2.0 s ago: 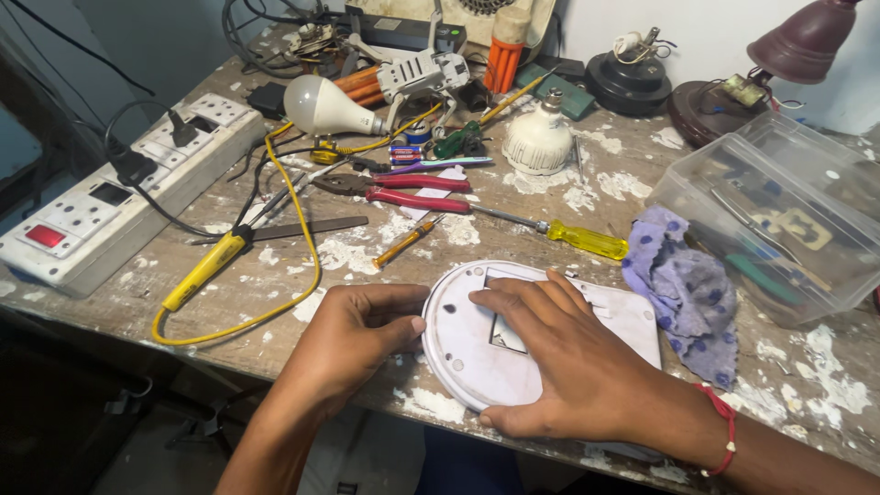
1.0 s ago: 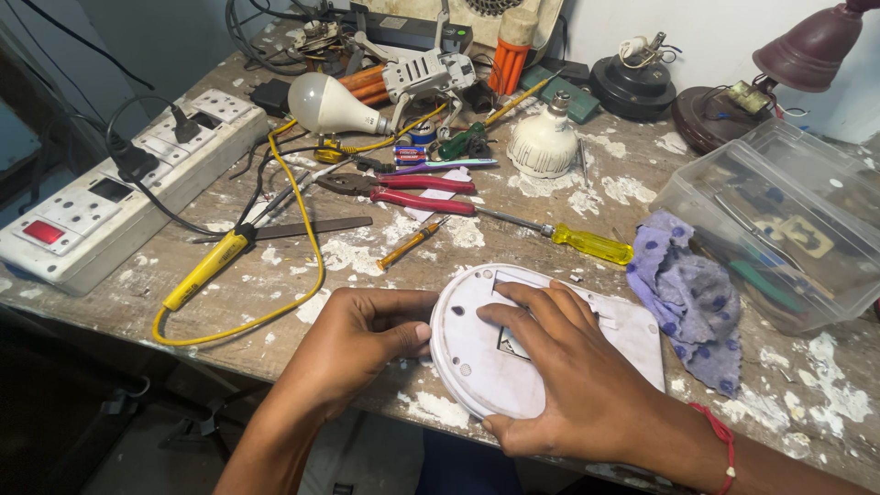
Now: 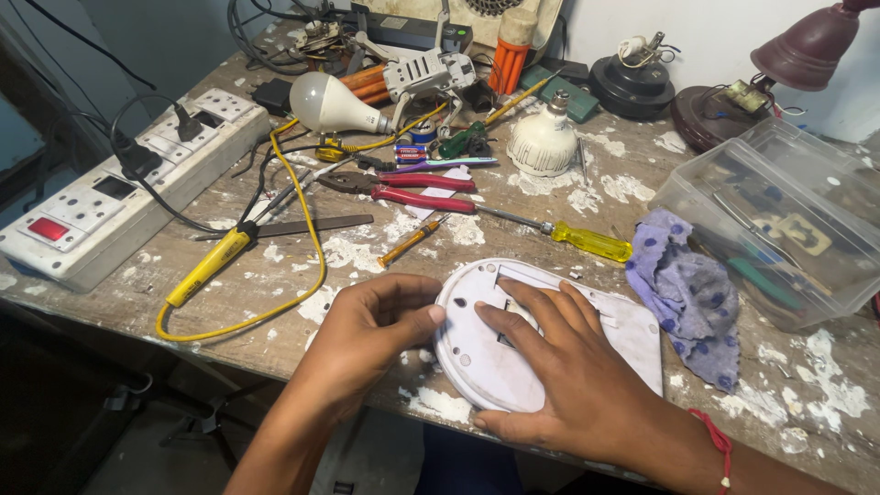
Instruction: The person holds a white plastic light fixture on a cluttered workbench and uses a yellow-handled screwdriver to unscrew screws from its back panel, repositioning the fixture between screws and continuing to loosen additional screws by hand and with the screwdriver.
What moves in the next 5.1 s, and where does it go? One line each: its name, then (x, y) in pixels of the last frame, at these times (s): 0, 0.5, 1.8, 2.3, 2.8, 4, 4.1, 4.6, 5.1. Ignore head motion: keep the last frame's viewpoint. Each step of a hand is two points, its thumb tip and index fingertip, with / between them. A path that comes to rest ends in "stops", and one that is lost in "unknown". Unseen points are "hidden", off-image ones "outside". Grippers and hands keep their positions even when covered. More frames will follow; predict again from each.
left hand: (438, 317)/(441, 292) (454, 313)/(443, 284) (441, 309)/(429, 298) (444, 312)/(429, 302) (443, 314)/(427, 302) (442, 314)/(427, 303) (441, 314)/(430, 304) (431, 316)/(430, 298) (444, 355)/(447, 308)
right hand: (487, 426)/(483, 307) (481, 426)/(481, 309) outside/(618, 321) (647, 487)/(617, 324) (636, 462)/(659, 348) (639, 426)/(655, 388) (643, 420)/(657, 388) (638, 386)/(659, 328) (549, 321)/(542, 285)

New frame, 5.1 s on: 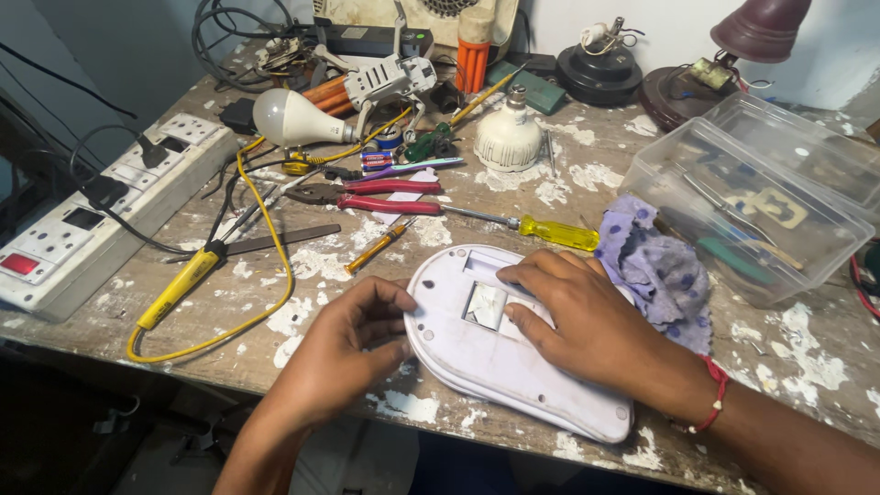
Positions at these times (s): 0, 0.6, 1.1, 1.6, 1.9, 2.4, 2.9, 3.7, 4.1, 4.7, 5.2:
left hand: (413, 354)/(414, 308) (450, 400)/(424, 284) (471, 423)/(426, 252) (472, 413)/(425, 257) (470, 418)/(434, 245) (465, 406)/(423, 244) (467, 415)/(433, 242) (464, 423)/(435, 249) (463, 420)/(433, 248) stops
right hand: (513, 314)/(507, 279) (494, 425)/(488, 274) (507, 422)/(483, 282) (537, 423)/(497, 285) (533, 429)/(492, 290) (521, 427)/(493, 283) (537, 362)/(526, 278) (620, 340)/(624, 334) (607, 312)/(622, 318) (595, 320)/(618, 342) (605, 325)/(610, 331)

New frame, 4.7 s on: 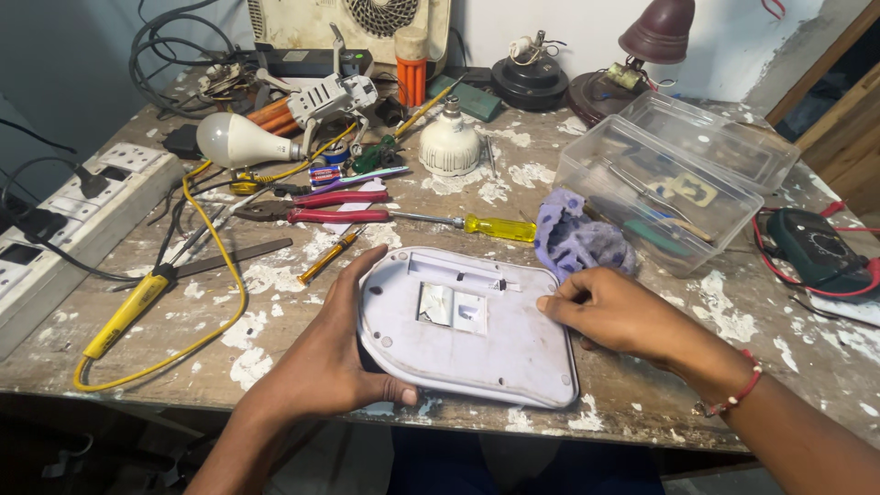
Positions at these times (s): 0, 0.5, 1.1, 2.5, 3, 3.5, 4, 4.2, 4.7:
left hand: (417, 407)/(378, 246) (418, 408)/(376, 246) (413, 406)/(365, 247) (407, 411)/(358, 253) (399, 387)/(352, 251) (347, 292)/(356, 258) (334, 267)/(352, 276) (339, 269)/(356, 271) (342, 269)/(357, 270)
right hand: (540, 305)/(564, 324) (549, 308)/(557, 315) (555, 305)/(559, 308) (551, 295)/(560, 280) (549, 293)/(555, 287) (547, 296)/(544, 292) stops

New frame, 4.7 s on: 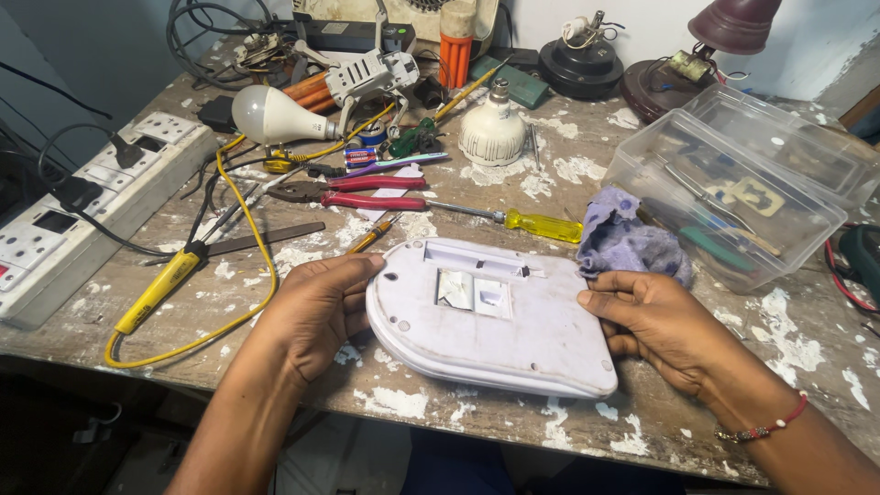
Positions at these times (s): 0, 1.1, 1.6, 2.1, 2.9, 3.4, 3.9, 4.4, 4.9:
left hand: (375, 260)/(389, 261) (387, 268)/(390, 254) (392, 271)/(397, 253) (390, 258)/(403, 253) (399, 261)/(401, 255) (403, 269)/(404, 251) (405, 272)/(406, 254) (406, 265)/(408, 252) (401, 254)/(402, 248)
right hand: (585, 298)/(579, 296) (557, 237)/(563, 230) (482, 235)/(479, 243) (487, 230)/(483, 236) (483, 232)/(485, 249) (476, 240)/(480, 246) (481, 241)/(482, 251) (480, 240)/(484, 239) (524, 271)/(525, 240)

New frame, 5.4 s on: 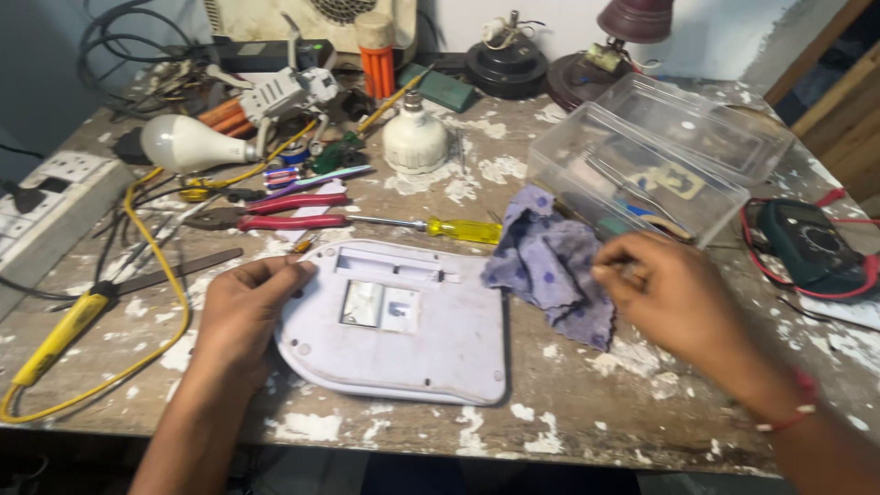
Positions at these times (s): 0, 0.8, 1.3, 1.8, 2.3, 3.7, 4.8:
white plastic light fixture: (396, 319) (382, 317) (398, 316) (413, 324) (407, 325) (413, 324) (417, 327)
yellow-handled screwdriver: (432, 227) (432, 227) (432, 227) (432, 227) (432, 227) (443, 226) (406, 171)
left hand: (308, 269)/(310, 273) (300, 262)/(305, 264) (310, 262)/(315, 269) (313, 270)/(323, 273) (319, 284)/(331, 268) stops
right hand: (596, 274)/(599, 263) (688, 313)/(701, 313) (690, 298)/(713, 297) (428, 294)/(422, 288) (350, 262)/(347, 249) (432, 237)/(440, 217) (427, 121)/(432, 92)

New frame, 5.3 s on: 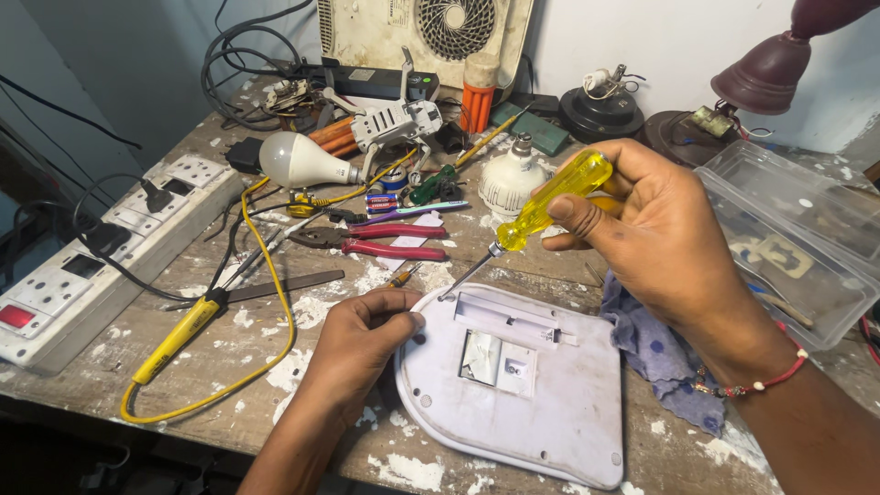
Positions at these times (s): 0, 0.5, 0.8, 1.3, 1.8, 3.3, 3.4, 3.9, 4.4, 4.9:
yellow-handled screwdriver: (510, 238) (492, 236) (486, 236) (481, 235) (479, 239) (470, 240) (472, 241) (478, 242) (477, 241) (488, 244)
right hand: (554, 201)/(553, 170) (523, 210)/(519, 104) (500, 205)/(485, 109) (508, 194)/(498, 99) (509, 203)/(488, 128) (493, 194)/(476, 130) (503, 188)/(480, 130) (498, 192)/(480, 137) (495, 198)/(486, 144) (512, 193)/(497, 134)

